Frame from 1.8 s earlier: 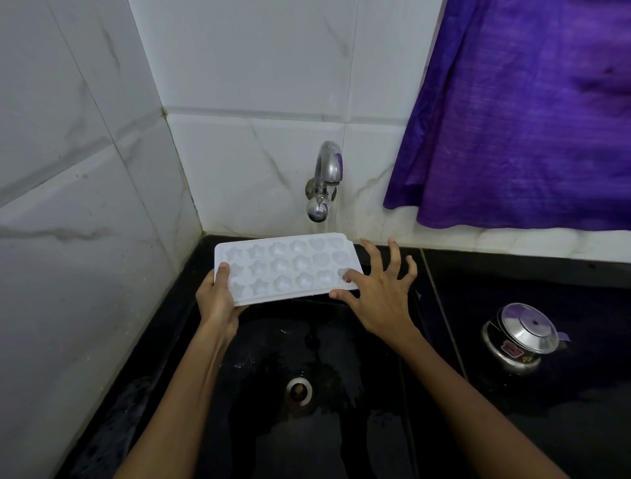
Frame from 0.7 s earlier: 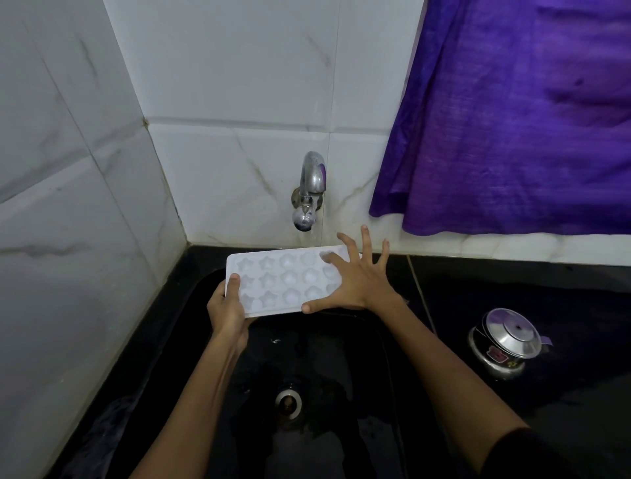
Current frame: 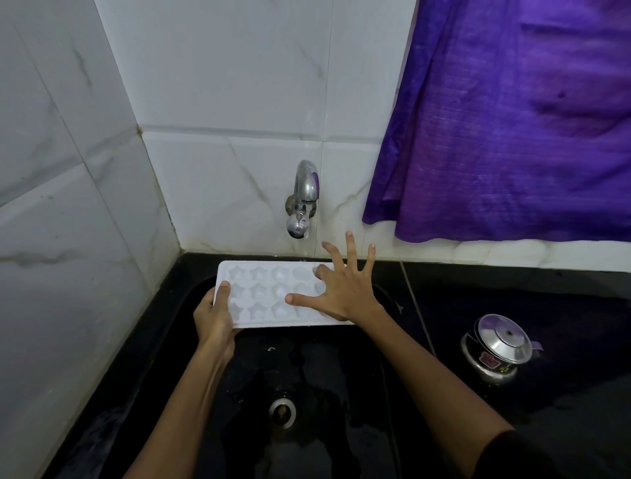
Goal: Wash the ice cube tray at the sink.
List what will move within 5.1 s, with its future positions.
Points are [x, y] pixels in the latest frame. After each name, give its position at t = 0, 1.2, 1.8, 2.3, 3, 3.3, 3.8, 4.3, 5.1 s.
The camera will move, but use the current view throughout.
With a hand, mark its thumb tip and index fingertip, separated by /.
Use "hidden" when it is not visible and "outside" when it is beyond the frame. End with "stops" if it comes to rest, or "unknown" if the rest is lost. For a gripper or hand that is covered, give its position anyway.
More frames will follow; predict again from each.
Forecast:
white ice cube tray: [286, 293] [274, 291] [275, 290] [273, 286] [273, 281] [279, 285] [294, 287] [310, 288] [309, 291]
left hand: [227, 282]/[232, 282] [214, 286]/[220, 284] [215, 286]/[224, 285] [212, 285]/[219, 283] [211, 278]/[219, 278] [217, 282]/[225, 281] [233, 281]/[240, 281] [250, 278]/[259, 278] [247, 282]/[253, 282]
right hand: [286, 297]/[309, 269] [283, 324]/[306, 292] [289, 324]/[305, 277] [291, 313]/[313, 287] [298, 306]/[313, 296] [302, 312]/[318, 298] [312, 315]/[334, 290] [303, 331]/[316, 263] [303, 336]/[310, 261]

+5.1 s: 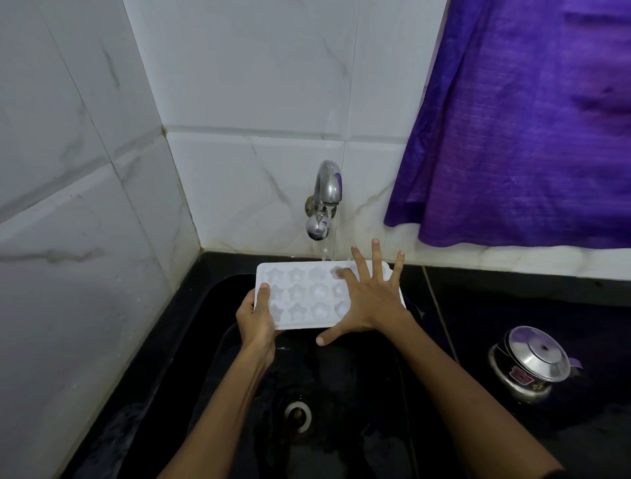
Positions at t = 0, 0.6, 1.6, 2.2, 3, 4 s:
white ice cube tray: [328, 294] [323, 285] [326, 281] [339, 273] [342, 275] [354, 284]
left hand: [265, 283]/[272, 283] [260, 277]/[266, 278] [264, 274]/[274, 275] [277, 269]/[287, 270] [281, 269]/[290, 270] [285, 276]/[299, 275]
right hand: [321, 342]/[330, 264] [314, 321]/[332, 289] [323, 314]/[345, 281] [340, 300]/[354, 293] [351, 307]/[356, 296] [319, 296]/[330, 262]

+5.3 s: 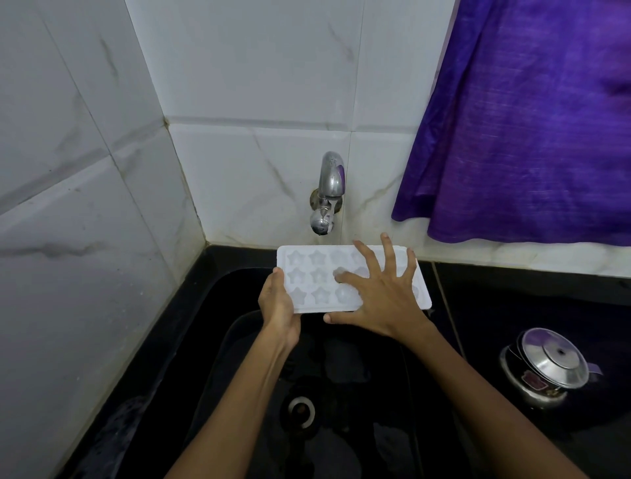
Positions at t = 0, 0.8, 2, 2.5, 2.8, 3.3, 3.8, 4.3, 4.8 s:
white ice cube tray: [350, 278] [359, 282] [383, 283] [375, 286] [373, 287] [367, 287] [367, 282] [365, 284] [363, 286]
left hand: [280, 268]/[297, 267] [288, 272]/[303, 270] [310, 272]/[328, 270] [302, 278]/[321, 274] [297, 280]/[318, 275] [297, 278]/[319, 278] [296, 270]/[316, 272] [294, 274]/[314, 272] [290, 276]/[312, 274]
right hand: [321, 317]/[335, 281] [340, 312]/[349, 300] [336, 292]/[346, 257] [315, 292]/[332, 275] [318, 296]/[326, 262] [311, 319]/[330, 294] [308, 308]/[329, 286] [318, 341]/[330, 308] [315, 343]/[330, 315]

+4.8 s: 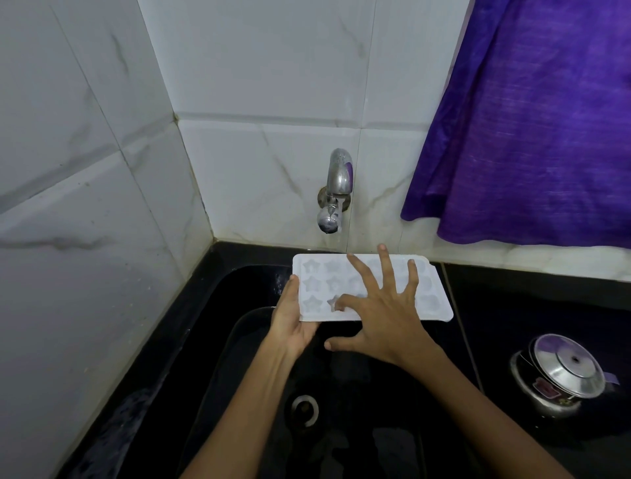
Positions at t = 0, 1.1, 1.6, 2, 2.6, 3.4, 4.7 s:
white ice cube tray: [370, 286] [386, 290] [377, 289] [379, 292] [378, 285] [360, 283] [317, 367]
left hand: [296, 275]/[318, 272] [312, 275]/[336, 276] [306, 275]/[332, 274] [306, 279]/[333, 280] [305, 273]/[332, 274] [289, 274]/[317, 275] [241, 353]/[254, 353]
right hand: [319, 343]/[335, 315] [300, 278]/[322, 277] [335, 262]/[321, 267] [313, 279]/[321, 296] [320, 278]/[316, 284] [299, 305]/[306, 309] [392, 365]/[389, 354]

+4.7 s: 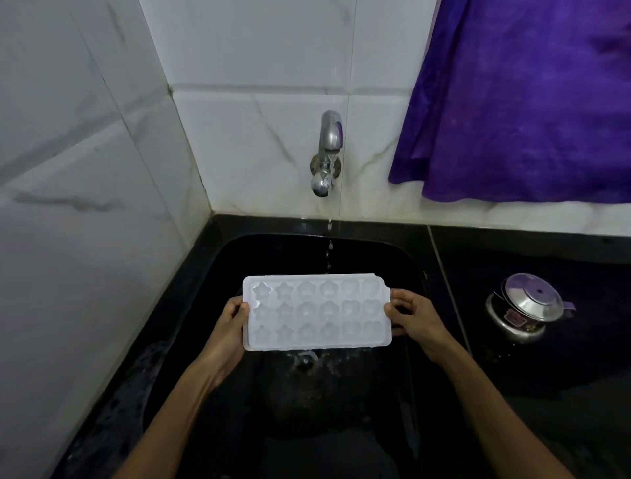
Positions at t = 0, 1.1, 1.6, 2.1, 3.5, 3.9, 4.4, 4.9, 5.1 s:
white ice cube tray: [317, 312] [328, 361] [331, 350] [317, 342] [325, 319] [321, 308] [343, 295] [330, 344] [329, 361]
left hand: [248, 302]/[259, 303] [261, 373]/[270, 351] [259, 358]/[262, 340] [241, 315]/[258, 325] [254, 302]/[268, 308] [245, 292]/[261, 296] [256, 297]/[274, 292] [232, 338]/[250, 325] [227, 356]/[248, 341]
right hand: [383, 308]/[380, 299] [406, 362]/[398, 363] [415, 345]/[406, 349] [390, 346]/[387, 336] [321, 168]/[309, 184] [385, 235]/[380, 249] [427, 322]/[435, 322] [419, 356]/[405, 346] [419, 381]/[404, 373]

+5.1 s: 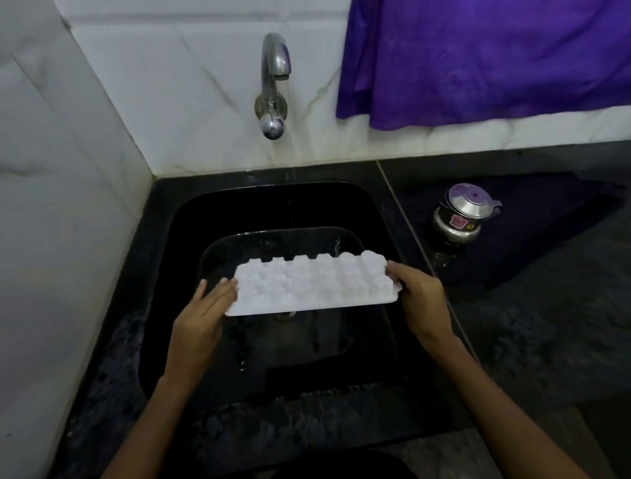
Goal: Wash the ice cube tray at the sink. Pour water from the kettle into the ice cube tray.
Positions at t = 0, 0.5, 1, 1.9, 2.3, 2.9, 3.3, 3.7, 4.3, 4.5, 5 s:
white ice cube tray: [313, 284] [365, 266] [544, 271] [534, 276] [539, 273] stops
small steel kettle with lid: [463, 212] [463, 212] [463, 212] [463, 212] [463, 212] [466, 210] [470, 209] [539, 175] [628, 216] [626, 227] outside
left hand: [213, 306]/[230, 288] [265, 266]/[278, 260] [452, 269]/[459, 261] [460, 280]/[459, 271] [465, 228]/[428, 220] [486, 213]/[457, 206] [494, 211]/[457, 204] [565, 173]/[528, 164] outside/[598, 215] outside/[606, 228] outside/[612, 240]
right hand: [391, 284]/[377, 281] [451, 268]/[454, 251] [592, 264]/[585, 251] [578, 271]/[566, 262] [587, 209]/[576, 200] [488, 209]/[492, 215] [490, 211]/[503, 212] [562, 172]/[578, 173] outside outside outside

